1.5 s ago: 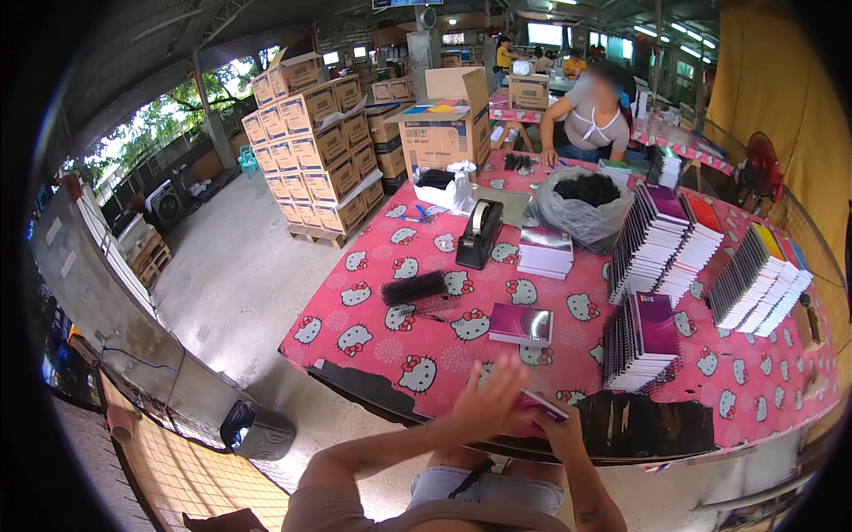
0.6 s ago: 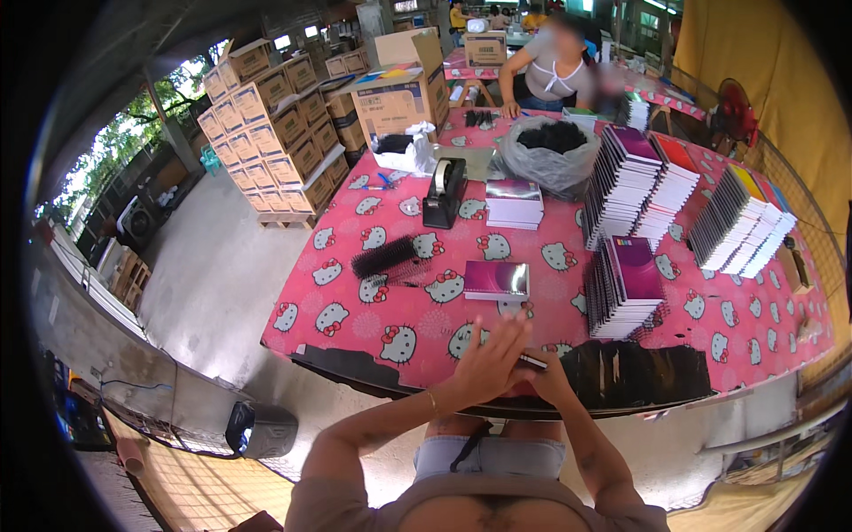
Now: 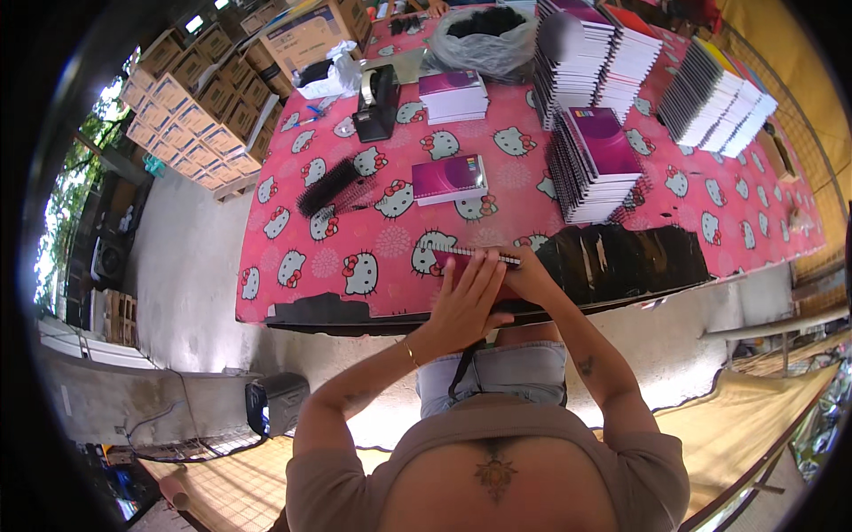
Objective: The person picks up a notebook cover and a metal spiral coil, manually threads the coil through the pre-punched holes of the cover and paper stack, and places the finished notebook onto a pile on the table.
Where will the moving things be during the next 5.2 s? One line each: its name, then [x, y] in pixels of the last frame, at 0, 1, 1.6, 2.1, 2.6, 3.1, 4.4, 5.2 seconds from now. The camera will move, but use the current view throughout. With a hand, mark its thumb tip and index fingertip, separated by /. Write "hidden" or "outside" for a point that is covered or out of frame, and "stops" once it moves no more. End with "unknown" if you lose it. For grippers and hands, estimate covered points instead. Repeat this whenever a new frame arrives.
purple notebook: [477, 265] [499, 277] [602, 126] [602, 142] stops
purple notebook: [449, 177] [449, 177] [449, 177] [449, 177] [452, 174] [495, 246] [489, 247] [493, 255]
black spiral coil: hidden hidden hidden hidden hidden hidden [434, 239] [452, 235]
left hand: [512, 312]/[497, 259] [494, 263]/[495, 250] [575, 137]/[591, 130] [562, 150]/[576, 137] [448, 206]/[459, 188] [470, 252]/[475, 225] [440, 247]/[438, 231] [477, 264]/[454, 218]
right hand: [490, 271]/[482, 253] [516, 264]/[517, 255] [621, 175]/[633, 144] [637, 178]/[650, 149] [539, 246]/[543, 222] [497, 248]/[501, 227] [499, 255]/[494, 239] [499, 258]/[495, 242]

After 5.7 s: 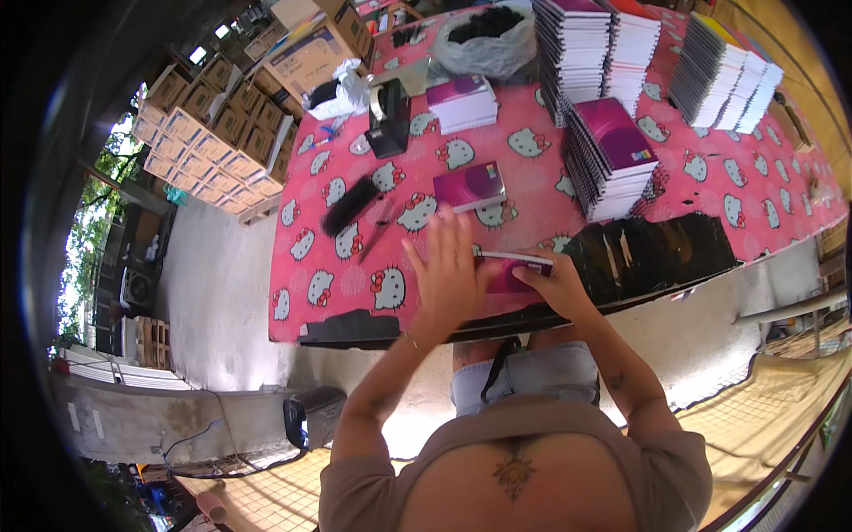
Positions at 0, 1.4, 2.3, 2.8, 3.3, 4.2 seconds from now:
purple notebook: [513, 273] [518, 273] [506, 279] [498, 276] [505, 279] [553, 194]
black spiral coil: [479, 254] [507, 264] [505, 269] [498, 267] [508, 266] hidden
left hand: [501, 265]/[464, 220] [536, 292]/[508, 238] [535, 302]/[515, 253] [527, 301]/[514, 257] [513, 274]/[513, 256] [551, 230]/[554, 204]
right hand: [518, 272]/[513, 256] [513, 278]/[507, 263] [511, 280]/[504, 261] [509, 283]/[502, 262] [517, 283]/[511, 262] [570, 242]/[582, 199]

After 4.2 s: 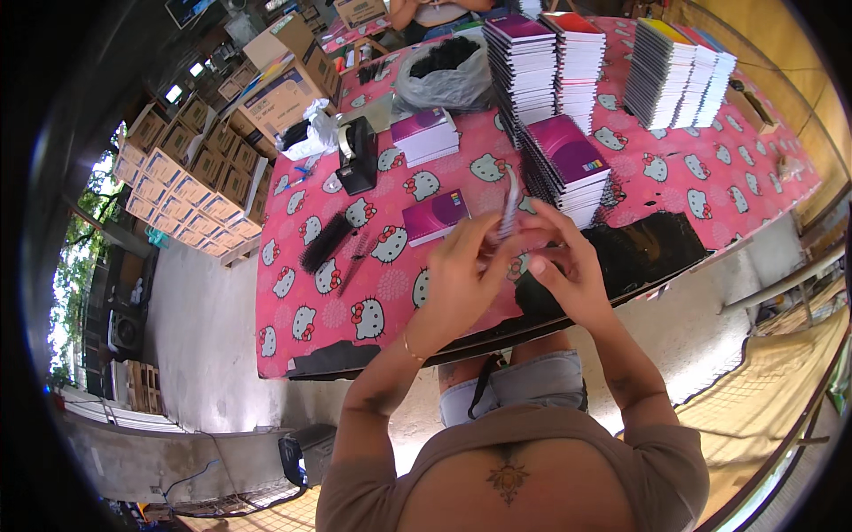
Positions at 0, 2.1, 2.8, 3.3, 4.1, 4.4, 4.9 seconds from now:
purple notebook: [509, 213] [565, 145] stops
purple notebook: [435, 215] [484, 277] [484, 276] [483, 279] [487, 295] [483, 285] [476, 286]
black spiral coil: hidden [347, 251] [425, 282] [436, 273] [452, 283] [446, 271] [462, 275]
left hand: [509, 246]/[509, 221] [347, 249]/[343, 241] [428, 287]/[423, 275] [459, 285]/[434, 252] [476, 304]/[443, 259] [480, 308]/[446, 265] [500, 326]/[475, 279]
right hand: [527, 255]/[535, 213] [494, 274]/[493, 265] [495, 277]/[486, 265] [493, 280]/[486, 267] [487, 289]/[481, 275] [486, 281]/[480, 266] [485, 289]/[475, 270]

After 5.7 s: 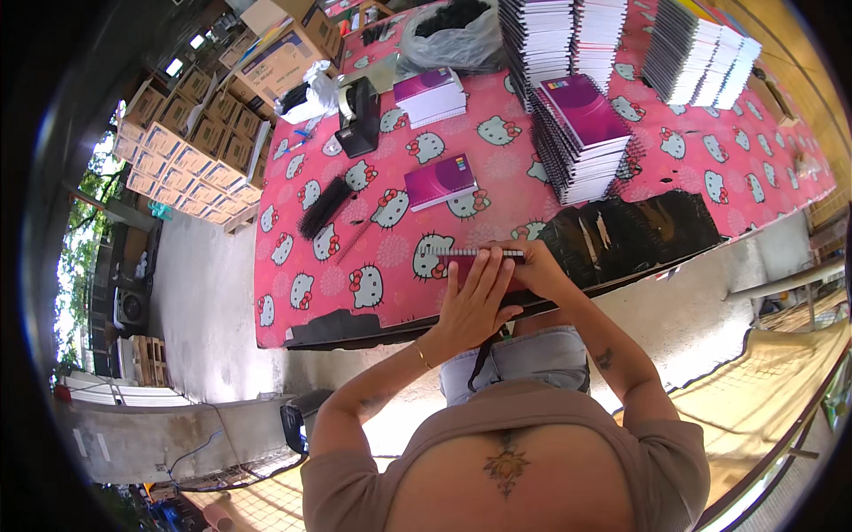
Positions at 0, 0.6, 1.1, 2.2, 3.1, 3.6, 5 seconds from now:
purple notebook: [479, 263] [502, 264] [508, 268] [589, 110] stops
purple notebook: [439, 181] [439, 181] [439, 181] [439, 181] [508, 227] [494, 235] [496, 250]
black spiral coil: [473, 251] [501, 245] [506, 250] hidden hidden hidden hidden
black spiral coil: [353, 241] [353, 241] [353, 241] [353, 241] [353, 241] [344, 242] [423, 255]
left hand: [517, 295]/[502, 250] [504, 256]/[502, 242] [498, 261]/[498, 245] [567, 106]/[542, 97] [483, 227]/[484, 205] [379, 219]/[372, 203] [460, 252]/[451, 229]
right hand: [497, 264]/[489, 246] [524, 257]/[515, 240] [519, 251]/[522, 242] [594, 88]/[589, 74] [511, 233]/[516, 191] [501, 238]/[498, 225] [504, 249]/[499, 238]

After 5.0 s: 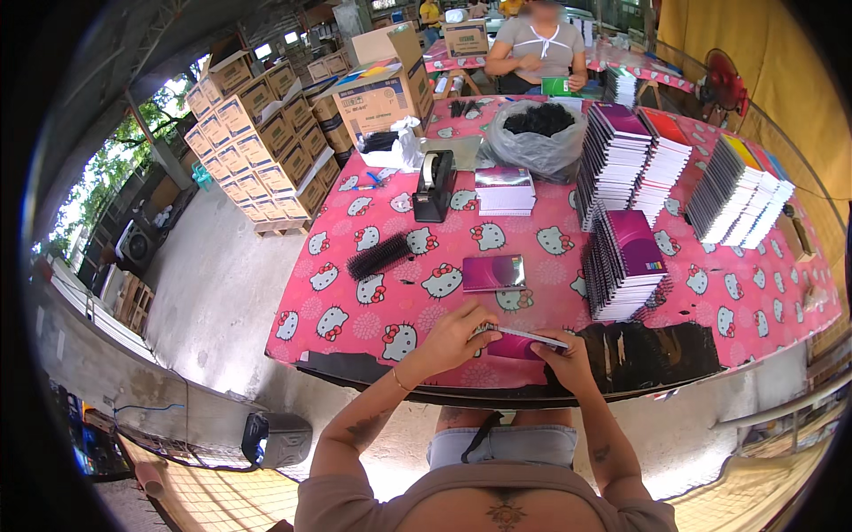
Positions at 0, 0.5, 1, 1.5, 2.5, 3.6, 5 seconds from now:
black spiral coil: [473, 332] [494, 313] [513, 325] [518, 332] [526, 339] [533, 347] [535, 333]
left hand: [497, 339]/[493, 317] [511, 356]/[503, 311] [525, 344]/[507, 293] [533, 355]/[522, 305] [537, 374]/[525, 323] [527, 351]/[526, 340] [516, 342]/[520, 328]
right hand: [534, 346]/[532, 335] [534, 338]/[535, 326] [526, 343]/[524, 330] [522, 344]/[519, 326] [518, 355]/[512, 334] [545, 350]/[540, 347] [537, 338]/[545, 320]

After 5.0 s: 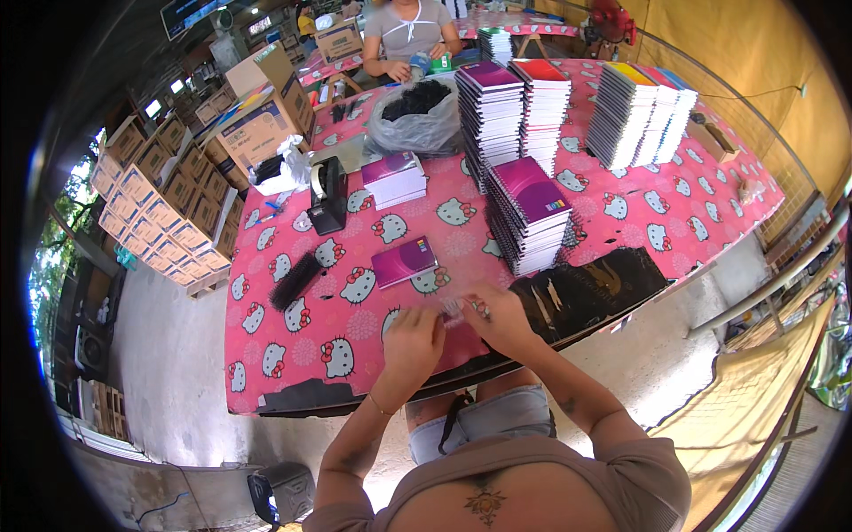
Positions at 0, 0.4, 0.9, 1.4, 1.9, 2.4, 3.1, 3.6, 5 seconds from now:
purple notebook: [455, 326] [525, 187] [532, 187] stops
purple notebook: [403, 262] [403, 262] [403, 262] [453, 299] [447, 318] [442, 321] [436, 323] [436, 322] [445, 328]
bundle of black spiral coils: [296, 281] [296, 281] [296, 281] [296, 281] [307, 283] [314, 294] stops
black spiral coil: hidden hidden hidden hidden hidden hidden [393, 332] [387, 330] [404, 317]
left hand: [443, 324]/[442, 309] [512, 166]/[514, 141] [460, 198]/[455, 180] [437, 296]/[444, 278] [322, 286]/[305, 269] [347, 297]/[343, 288] [400, 335]/[398, 323] [392, 329]/[390, 318] [413, 326]/[404, 313]
right hand: [462, 313]/[464, 293] [541, 194]/[540, 159] [594, 180]/[600, 159] [474, 298]/[472, 274] [462, 322]/[460, 310] [459, 326]/[452, 312] stops

